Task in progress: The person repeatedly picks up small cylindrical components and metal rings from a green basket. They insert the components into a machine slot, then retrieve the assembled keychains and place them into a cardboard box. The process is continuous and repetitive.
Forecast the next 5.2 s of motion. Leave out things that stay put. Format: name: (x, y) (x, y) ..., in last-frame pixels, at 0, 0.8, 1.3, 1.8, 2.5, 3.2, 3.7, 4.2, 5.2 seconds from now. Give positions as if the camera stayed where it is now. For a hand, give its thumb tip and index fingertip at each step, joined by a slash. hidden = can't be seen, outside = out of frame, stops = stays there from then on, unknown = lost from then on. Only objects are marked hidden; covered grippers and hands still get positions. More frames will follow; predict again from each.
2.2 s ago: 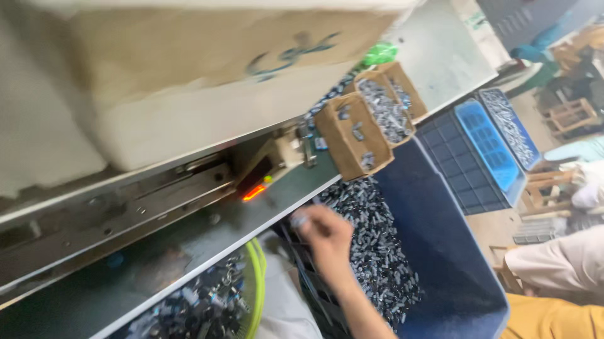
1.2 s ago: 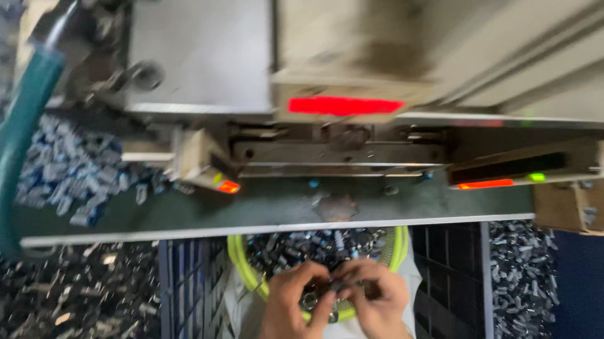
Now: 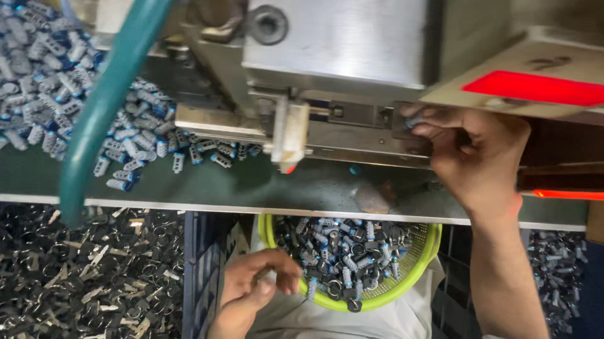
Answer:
grey lock cylinder with blue cap: hidden hidden hidden hidden (358, 294) (377, 305) (401, 151) hidden hidden
left hand: (266, 284)/(293, 274) outside outside (228, 217)/(225, 214) (358, 299)/(354, 285) (324, 326)/(330, 316) (285, 301)/(305, 277) (315, 268)/(312, 264) (365, 271)/(376, 260)
right hand: (429, 113)/(431, 117) (319, 302)/(324, 297) (325, 303)/(321, 296) (344, 274)/(344, 261) (354, 297)/(361, 286) (389, 307)/(385, 297) (418, 186)/(420, 169) outside (385, 271)/(388, 257)

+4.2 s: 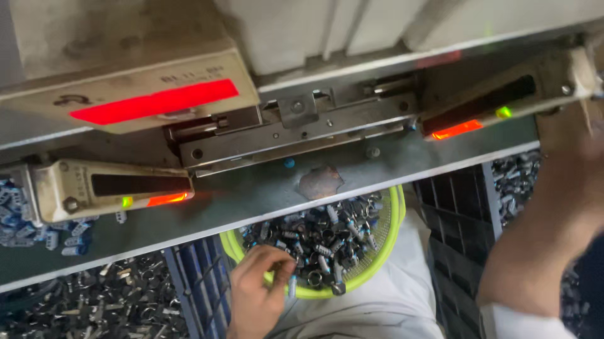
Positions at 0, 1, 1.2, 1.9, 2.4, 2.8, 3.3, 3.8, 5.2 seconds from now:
grey lock cylinder with blue cap: hidden (355, 245) (348, 249) (308, 115) (297, 103) (303, 105) (303, 105) hidden hidden
grey lock cylinder with blue cap: hidden hidden hidden hidden hidden (321, 268) (326, 253) (296, 113) (303, 106)
black-headed key with ring: hidden (336, 255) (324, 258) hidden hidden hidden hidden hidden hidden
black-headed key with ring: hidden hidden hidden hidden hidden hidden hidden (304, 281) (320, 264)
left hand: (289, 263)/(285, 260) (333, 252)/(335, 239) (329, 268)/(330, 250) (274, 301)/(296, 298) (283, 290)/(298, 286) (307, 282)/(297, 273) (298, 280)/(304, 267) (325, 283)/(322, 268) (331, 268)/(328, 260)
right hand: (501, 80)/(516, 21) (363, 243)/(362, 229) (349, 250)/(359, 238) (327, 110)/(311, 101) (318, 117)/(295, 102) (322, 265)/(320, 252) (319, 260)/(336, 247) (322, 123)/(311, 119) (348, 259)/(364, 244)

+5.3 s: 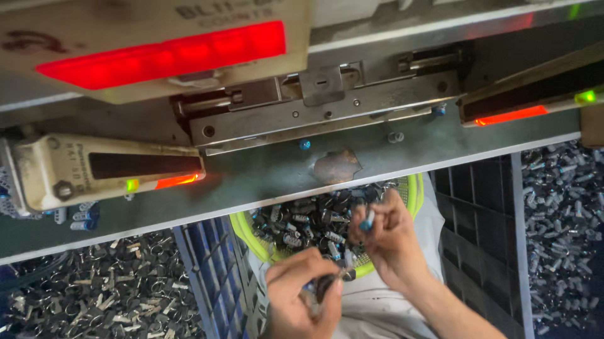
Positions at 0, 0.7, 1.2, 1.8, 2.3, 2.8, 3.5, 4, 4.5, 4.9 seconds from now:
grey lock cylinder with blue cap: (367, 221) (316, 78) (325, 83) (325, 83) hidden hidden hidden hidden hidden hidden
grey lock cylinder with blue cap: hidden hidden (339, 252) (370, 213) (321, 77) (331, 74) (331, 74) hidden hidden hidden
grey lock cylinder with blue cap: hidden hidden hidden hidden hidden (308, 232) (366, 221) (324, 67) (325, 80) (325, 80)
black-headed key with ring: hidden hidden (311, 259) (283, 279) hidden hidden hidden hidden hidden hidden
black-headed key with ring: hidden hidden hidden hidden hidden (288, 247) (182, 326) hidden hidden hidden
left hand: (336, 271)/(335, 263) (276, 271)/(302, 270) (315, 261)/(300, 243) (304, 279)/(301, 266) (319, 235)/(324, 223) (307, 246)/(284, 251) (205, 289)/(192, 298) (333, 237)/(330, 227) (310, 237)/(319, 228) (326, 240)/(321, 232)
right hand: (362, 227)/(379, 210) (348, 89)/(331, 84) (337, 253)/(334, 239) (367, 215)/(383, 207) (343, 75)/(331, 75) (325, 266)/(324, 229) (366, 219)/(375, 210) (342, 52)/(336, 51) (348, 223)/(340, 210) (356, 235)/(351, 229)

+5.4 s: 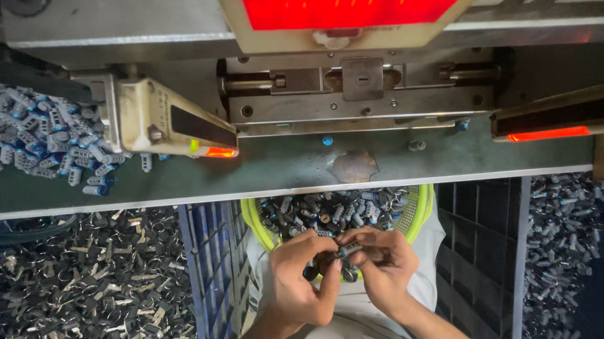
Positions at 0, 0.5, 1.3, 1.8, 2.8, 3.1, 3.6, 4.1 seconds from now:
grey lock cylinder with blue cap: (349, 250) (397, 172) (364, 77) (364, 77) hidden hidden hidden hidden
grey lock cylinder with blue cap: hidden hidden hidden (332, 248) (359, 74) (361, 75) (361, 75) hidden
grey lock cylinder with blue cap: hidden hidden hidden hidden hidden (318, 243) (333, 248) (352, 244)
black-headed key with ring: hidden hidden hidden hidden hidden (306, 260) (315, 251) (319, 258)
left hand: (335, 262)/(333, 252) (310, 259)/(308, 252) (292, 276)/(296, 275) (313, 261)/(316, 249) (329, 246)/(328, 232) (317, 249)/(319, 236) (340, 261)/(327, 244) (334, 254)/(331, 253)
right hand: (350, 253)/(365, 241) (393, 176)/(418, 165) (388, 148)/(377, 137) (346, 253)/(349, 235) (371, 64)/(376, 67) (384, 191)/(373, 208) (360, 249)/(345, 248) (354, 235)/(380, 231)

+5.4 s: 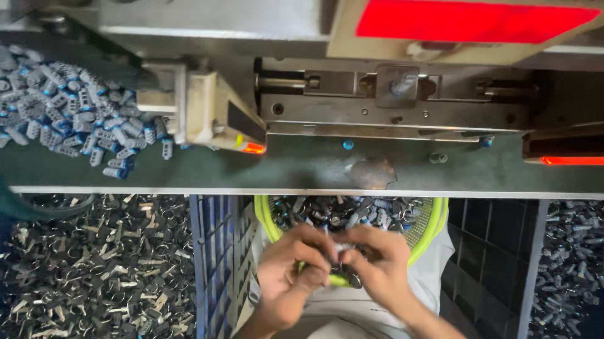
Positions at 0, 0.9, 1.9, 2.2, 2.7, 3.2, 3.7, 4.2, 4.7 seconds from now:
grey lock cylinder with blue cap: (343, 250) (419, 192) (387, 88) (387, 88) hidden hidden hidden hidden hidden
grey lock cylinder with blue cap: hidden hidden (365, 248) (370, 252) (402, 214) (397, 86) (397, 88) (397, 88) hidden
grey lock cylinder with blue cap: hidden hidden hidden hidden hidden hidden (352, 261) (365, 245) (433, 221)
black-headed key with ring: hidden hidden hidden (358, 265) (329, 264) hidden hidden hidden hidden
black-headed key with ring: hidden hidden hidden hidden hidden hidden (332, 262) (301, 305) hidden
left hand: (322, 271)/(319, 267) (310, 309)/(312, 294) (353, 255)/(357, 243) (353, 261)/(360, 250) (316, 257)/(312, 248) (291, 280)/(315, 282) (349, 268)/(342, 251) (325, 306)/(328, 294) (338, 236)/(350, 216)
right hand: (334, 251)/(337, 236) (424, 183)/(453, 177) (366, 253)/(371, 239) (379, 262)/(390, 246) (399, 224)/(426, 219) (422, 95)/(417, 92) (357, 264)/(357, 260) (364, 244)/(378, 237) (446, 239)/(442, 202)

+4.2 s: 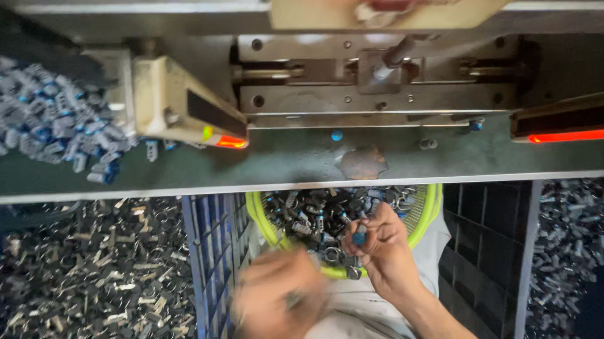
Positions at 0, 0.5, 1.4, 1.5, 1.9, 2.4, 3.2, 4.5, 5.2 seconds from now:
grey lock cylinder with blue cap: (360, 236) (423, 208) outside outside hidden hidden hidden hidden hidden
grey lock cylinder with blue cap: hidden hidden (304, 227) (309, 221) (348, 243) (371, 229) (387, 81) (377, 75) hidden
grey lock cylinder with blue cap: hidden hidden hidden hidden hidden hidden hidden (353, 232) (393, 92)
black-headed key with ring: hidden hidden hidden hidden (324, 241) (356, 243) hidden hidden hidden
left hand: (319, 299)/(321, 287) (333, 228)/(344, 208) (308, 227)/(312, 211) (306, 217)/(310, 207) (337, 237)/(336, 229) (356, 242)/(360, 234) (328, 240)/(320, 225) (330, 245)/(335, 232) (333, 193)/(310, 140)
right hand: (359, 235)/(372, 227) (436, 225)/(432, 188) outside outside (380, 248)/(392, 238) (378, 232)/(383, 221) (409, 102)/(409, 98) (353, 239)/(363, 223) (407, 99)/(429, 89)

